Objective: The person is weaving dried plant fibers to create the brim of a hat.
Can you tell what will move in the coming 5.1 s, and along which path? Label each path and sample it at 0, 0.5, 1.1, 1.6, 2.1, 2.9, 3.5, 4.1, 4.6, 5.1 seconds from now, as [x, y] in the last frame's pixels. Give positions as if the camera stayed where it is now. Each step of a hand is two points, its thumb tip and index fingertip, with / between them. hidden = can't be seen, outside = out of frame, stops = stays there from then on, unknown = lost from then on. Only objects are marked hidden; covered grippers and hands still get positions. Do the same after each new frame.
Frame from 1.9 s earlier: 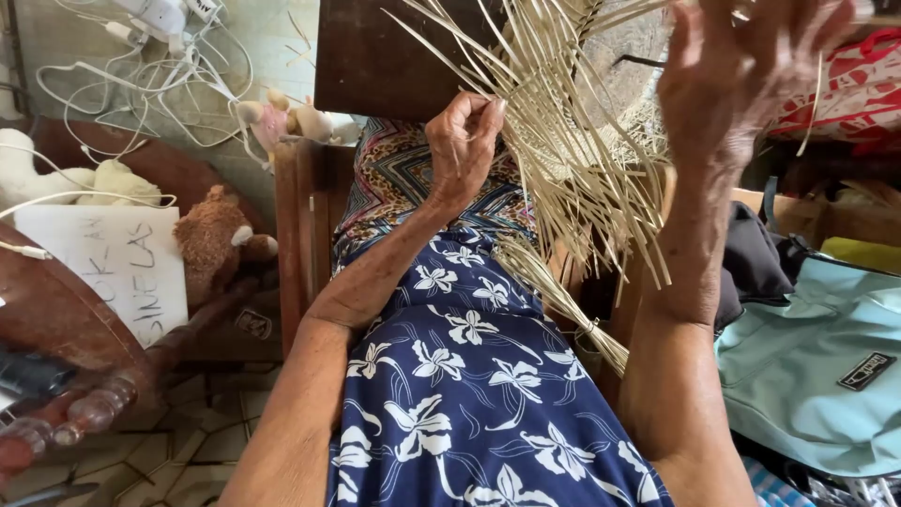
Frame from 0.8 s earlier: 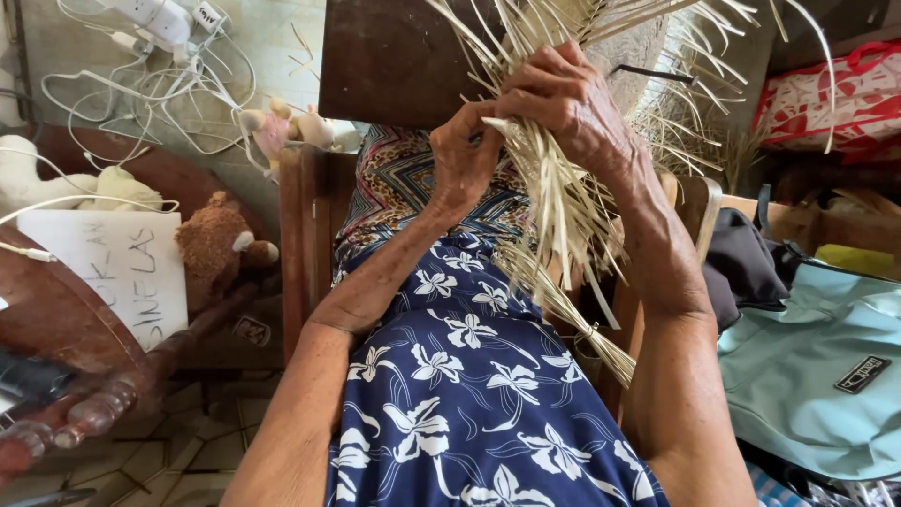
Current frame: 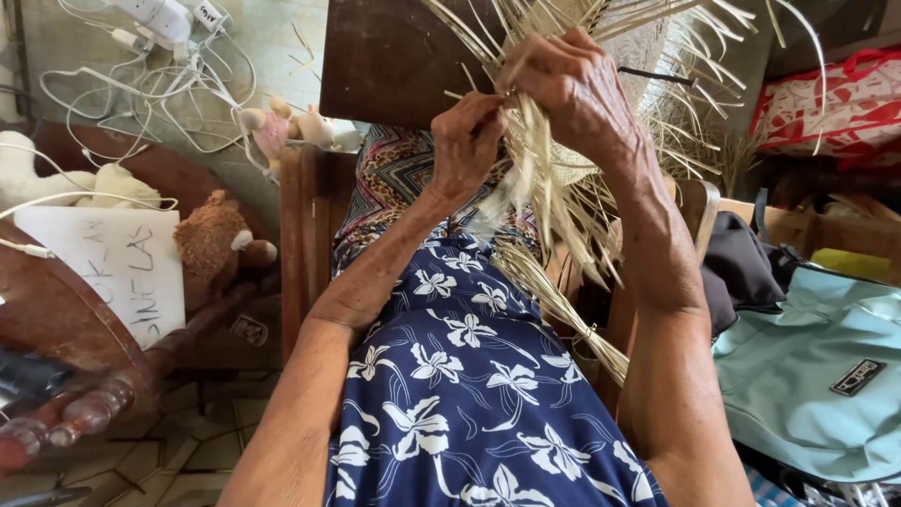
left hand: [491, 109]/[508, 102] [498, 103]/[508, 99] [506, 101]/[512, 95] [520, 94]/[516, 107] [512, 83]/[518, 98] [526, 82]/[528, 91] [530, 72]/[532, 84] [541, 65]/[543, 75] [542, 61]/[542, 66] [540, 58]/[540, 73]
right hand: [513, 59]/[505, 74] [503, 57]/[515, 66] [505, 51]/[516, 61] [518, 89]/[537, 66] [530, 84]/[547, 59] [545, 64]/[551, 62] [557, 61]/[565, 68] [564, 41]/[558, 49] [559, 26]/[566, 38] [555, 8]/[565, 22]

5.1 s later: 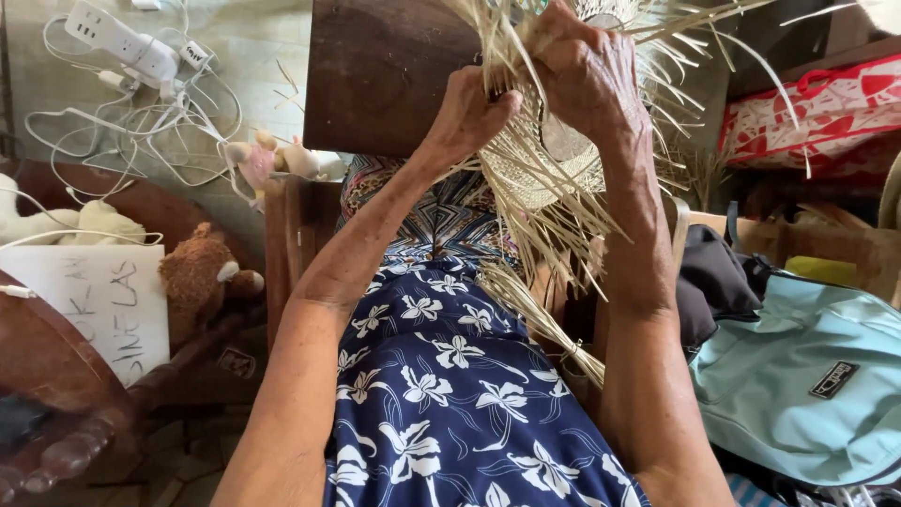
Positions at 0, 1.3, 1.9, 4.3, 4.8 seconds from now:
partly woven straw hat: [574, 115] [568, 109] [570, 105] [616, 146] [593, 135]
left hand: [509, 90]/[510, 104] [518, 80]/[523, 78] [526, 81]/[498, 78] [531, 88]/[520, 35] [523, 96]/[503, 91]
right hand: [518, 46]/[528, 58] [535, 58]/[538, 69] [527, 141]/[552, 122] [599, 294]/[602, 302] [677, 152]/[648, 144]

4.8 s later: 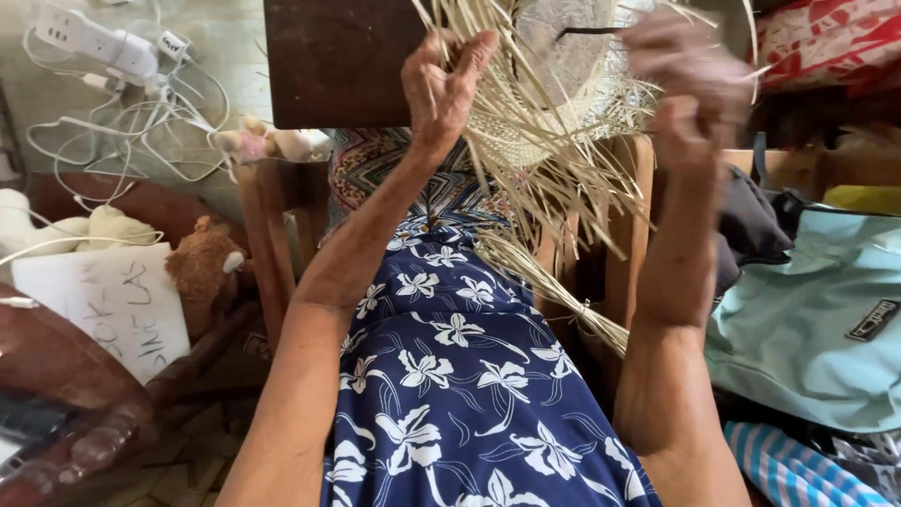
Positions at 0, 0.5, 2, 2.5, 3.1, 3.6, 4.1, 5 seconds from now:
long dried fiber strip: hidden hidden [471, 244] [436, 147] [480, 199] [493, 227] [406, 127] [426, 168]
left hand: [489, 40]/[463, 36] [274, 57]/[331, 92] [440, 244]/[440, 238] [324, 127]/[335, 136] [474, 217]/[478, 198] [445, 268]/[459, 262] [342, 219]/[354, 206] [357, 235]/[377, 239]
right hand: [665, 82]/[630, 76] [549, 171]/[523, 154] [551, 295]/[505, 239] [785, 227]/[797, 243] [492, 194]/[486, 189] [669, 88]/[654, 100] [823, 74]/[790, 103] [474, 177]/[475, 190]

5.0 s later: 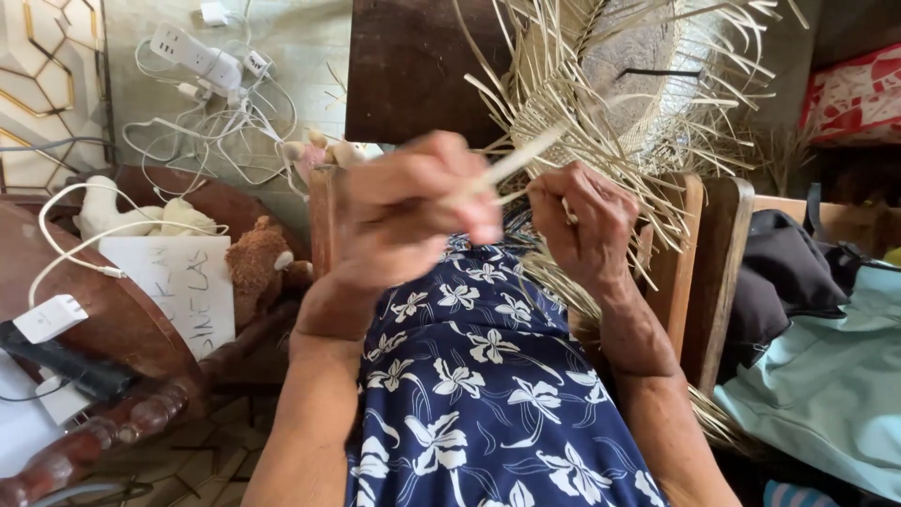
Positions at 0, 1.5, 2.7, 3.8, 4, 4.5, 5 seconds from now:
partly woven straw hat: [612, 92] [612, 92] [601, 84] [590, 97] [588, 95] stops
long dried fiber strip: [504, 169] [541, 199] [472, 97] [457, 106] [463, 101] hidden hidden
left hand: [454, 211]/[472, 215] [551, 238]/[554, 244] [522, 115]/[517, 118] [494, 123]/[498, 123] [498, 121]/[497, 117] [499, 117]/[506, 120] [499, 117]/[503, 125]
right hand: [538, 187]/[536, 200] [829, 160]/[810, 136] [537, 98]/[545, 100] [531, 95]/[545, 108] [525, 97]/[541, 106] [729, 17]/outside [562, 78]/[575, 55]

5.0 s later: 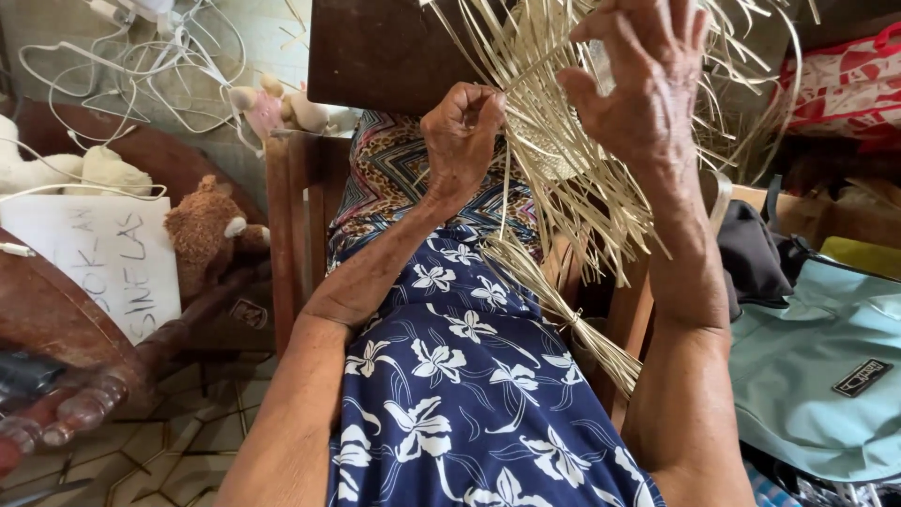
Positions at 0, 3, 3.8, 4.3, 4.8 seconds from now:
left hand: [494, 96]/[498, 106] [518, 73]/[529, 82] [522, 64]/[525, 81] [524, 59]/[529, 73] [531, 56]/[538, 69]
right hand: [570, 55]/[590, 31] [496, 13]/[490, 14] [530, 55]/[535, 68] [566, 33]/[553, 42] [556, 17]/[559, 19]

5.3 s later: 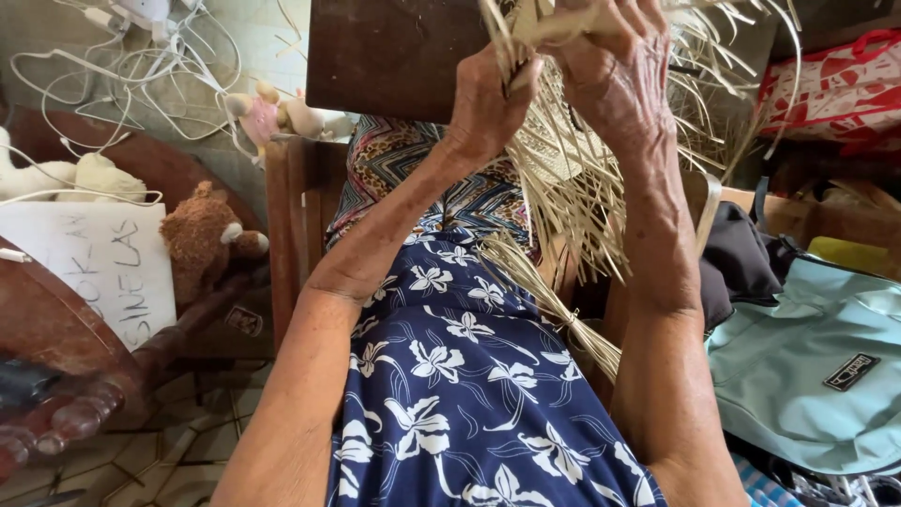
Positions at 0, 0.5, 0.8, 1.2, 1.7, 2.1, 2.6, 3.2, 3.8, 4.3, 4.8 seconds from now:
partly woven straw hat: [600, 87] [596, 89] [598, 92] [585, 98] [591, 105] [593, 104] [582, 98] stops
long dried fiber strip: hidden hidden hidden hidden [719, 150] [724, 144] [732, 135] [521, 146] [536, 89] [520, 87] [506, 85]
left hand: [530, 57]/[536, 63] [532, 49]/[530, 66] [533, 54]/[524, 72] [534, 54]/[509, 30] [527, 67]/[498, 60] [533, 48]/[529, 49] [533, 167]/[526, 134] [497, 151]/[497, 164] [443, 126]/[441, 143] [480, 104]/[482, 103] [487, 98]/[490, 114]
right hand: [572, 7]/[546, 26] [546, 81]/[562, 93] [578, 100]/[582, 107] [651, 176]/[652, 196] [692, 232]/[682, 248] [632, 235]/[638, 243] [566, 128]/[580, 134] [550, 118]/[549, 125] [534, 73]/[549, 79] [507, 82]/[514, 90] [531, 74]/[536, 63]

